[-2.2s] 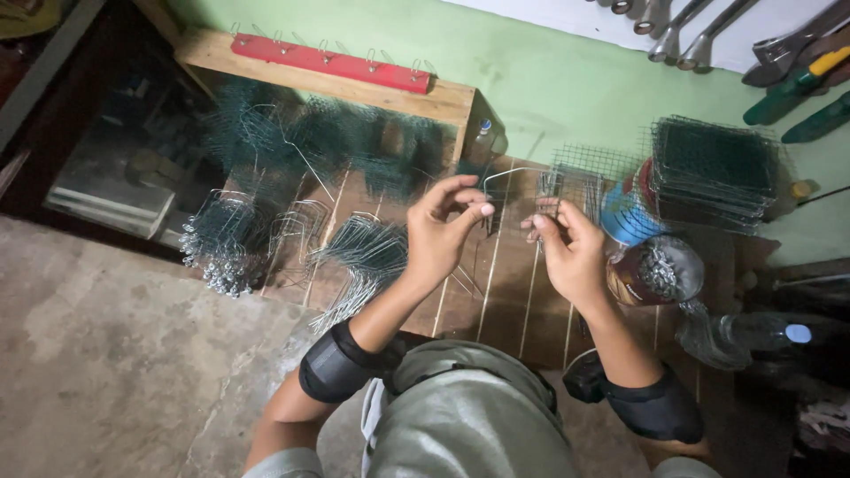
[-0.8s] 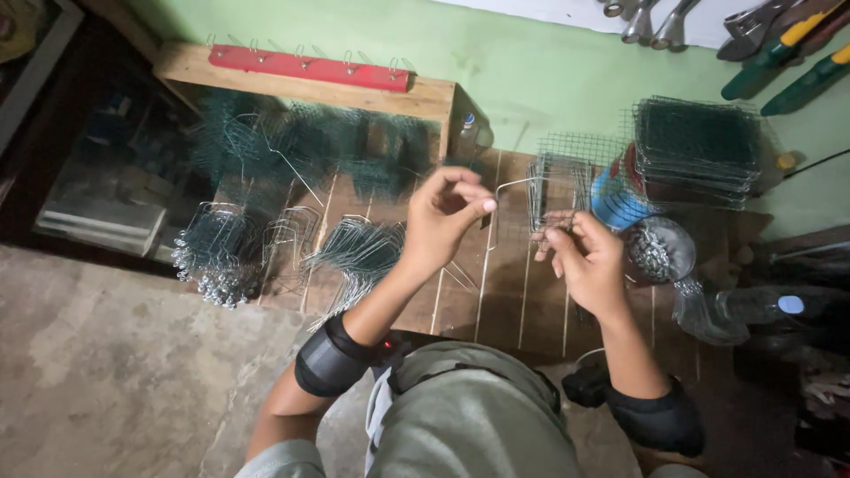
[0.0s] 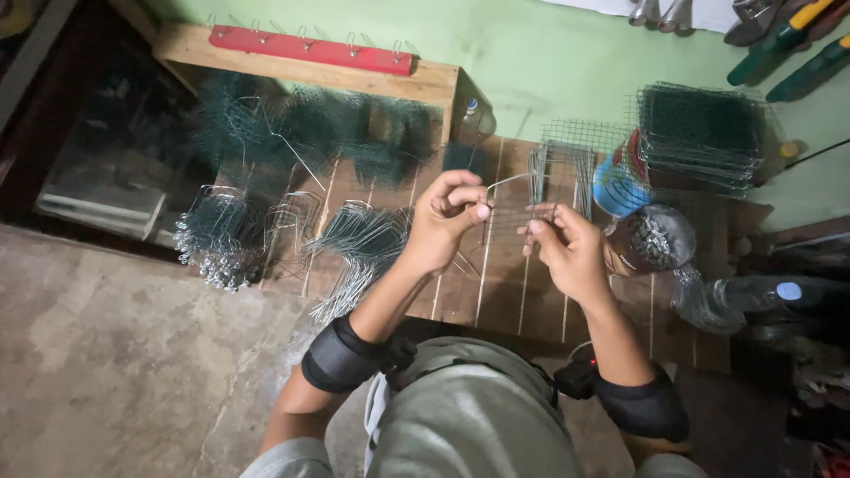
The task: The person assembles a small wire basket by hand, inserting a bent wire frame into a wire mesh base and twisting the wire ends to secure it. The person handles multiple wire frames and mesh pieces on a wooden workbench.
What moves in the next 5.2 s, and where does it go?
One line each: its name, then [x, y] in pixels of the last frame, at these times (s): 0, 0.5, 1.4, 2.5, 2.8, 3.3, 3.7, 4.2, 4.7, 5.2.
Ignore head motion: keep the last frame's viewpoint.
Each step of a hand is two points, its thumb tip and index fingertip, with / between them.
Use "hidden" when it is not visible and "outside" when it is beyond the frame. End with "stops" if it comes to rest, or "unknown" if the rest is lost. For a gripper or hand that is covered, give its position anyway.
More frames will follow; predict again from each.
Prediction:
bent silver wire frame: [507, 182] [506, 169] [508, 169] [458, 128] [451, 124] [436, 119] [390, 113] [392, 116] [396, 117] [432, 123]
small wire mesh piece: [511, 222] [515, 222] [510, 215] [459, 169] [450, 164] [434, 157] [393, 156] [394, 156] [395, 156] [426, 158]
left hand: [485, 210]/[477, 181] [486, 230]/[491, 212] [482, 232]/[486, 204] [426, 185]/[431, 158] [419, 179]/[426, 151] [403, 170]/[412, 146] [362, 173]/[366, 153] [355, 165]/[356, 145] [357, 164]/[357, 141] [387, 176]/[385, 156]
right hand: [534, 224]/[528, 214] [545, 219]/[545, 196] [565, 212]/[549, 209] [500, 173]/[501, 156] [497, 164]/[492, 157] [464, 157]/[470, 162] [432, 154]/[424, 144] [439, 143]/[431, 137] [439, 147]/[431, 141] [475, 163]/[467, 154]

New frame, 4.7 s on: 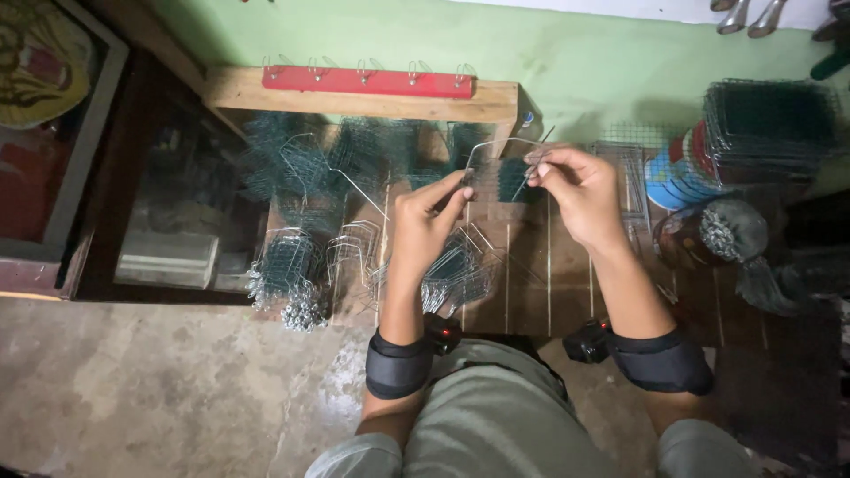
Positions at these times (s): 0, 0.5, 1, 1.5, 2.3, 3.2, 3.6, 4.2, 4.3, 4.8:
bent silver wire frame: [502, 142] [534, 145] [583, 137] [631, 150] [624, 132] [605, 129] [592, 156] [579, 122] [583, 121] [603, 127]
small wire mesh piece: [501, 181] [528, 179] [580, 177] [627, 192] [615, 174] [598, 163] [581, 192] [570, 157] [575, 154] [594, 158]
left hand: [468, 192]/[465, 169] [493, 201]/[488, 181] [547, 197]/[543, 173] [584, 211]/[591, 190] [579, 191]/[579, 172] [563, 180]/[564, 165] [544, 203]/[545, 196] [534, 178]/[529, 173] [539, 178]/[532, 173] [556, 175]/[552, 163]
right hand: [541, 167]/[534, 163] [577, 181]/[568, 173] [624, 176]/[619, 168] [698, 188]/[689, 176] [657, 166]/[660, 146] [640, 155]/[637, 147] [640, 204]/[651, 206] [619, 149]/[614, 134] [622, 143]/[617, 132] [640, 140]/[639, 130]

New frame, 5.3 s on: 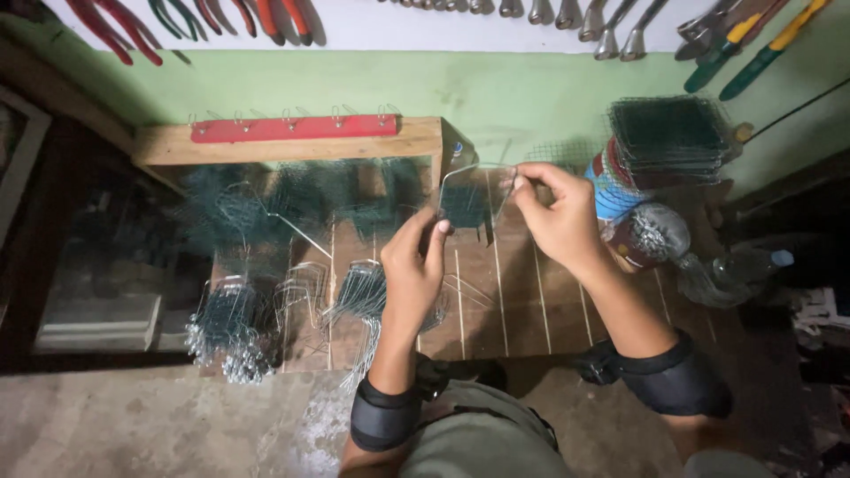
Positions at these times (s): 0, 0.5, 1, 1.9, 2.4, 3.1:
bent silver wire frame: [477, 167] [479, 167] [481, 196] [485, 202] [456, 191] [353, 204]
small wire mesh piece: [477, 199] [479, 201] [489, 226] [492, 232] [465, 219] [365, 226]
left hand: [443, 223]/[435, 213] [457, 232]/[452, 220] [457, 243]/[456, 234] [459, 242]/[464, 238] [431, 218]/[415, 202] [331, 238]/[313, 224]
right hand: [517, 181]/[513, 173] [500, 198]/[487, 183] [513, 219]/[506, 214] [510, 226]/[504, 220] [493, 213]/[490, 207] [398, 232]/[397, 229]

